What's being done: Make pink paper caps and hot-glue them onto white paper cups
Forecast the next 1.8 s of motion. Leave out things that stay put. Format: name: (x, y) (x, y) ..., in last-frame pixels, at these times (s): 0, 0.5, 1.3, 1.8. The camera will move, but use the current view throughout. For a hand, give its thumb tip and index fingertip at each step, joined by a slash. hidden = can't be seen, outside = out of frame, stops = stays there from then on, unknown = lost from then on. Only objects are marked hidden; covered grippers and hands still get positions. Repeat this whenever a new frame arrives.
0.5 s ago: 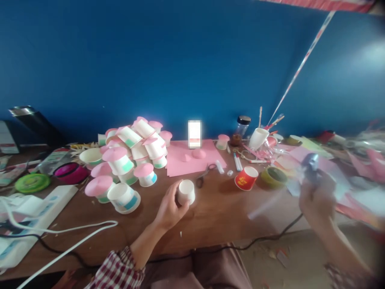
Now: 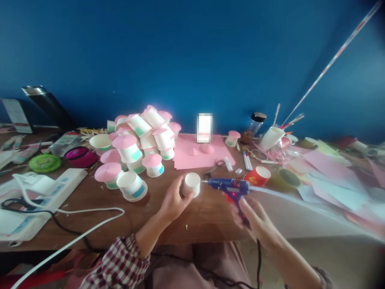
right hand: (241, 197)/(231, 200) (237, 193)/(226, 200) (233, 196)/(227, 203) (233, 196)/(227, 204)

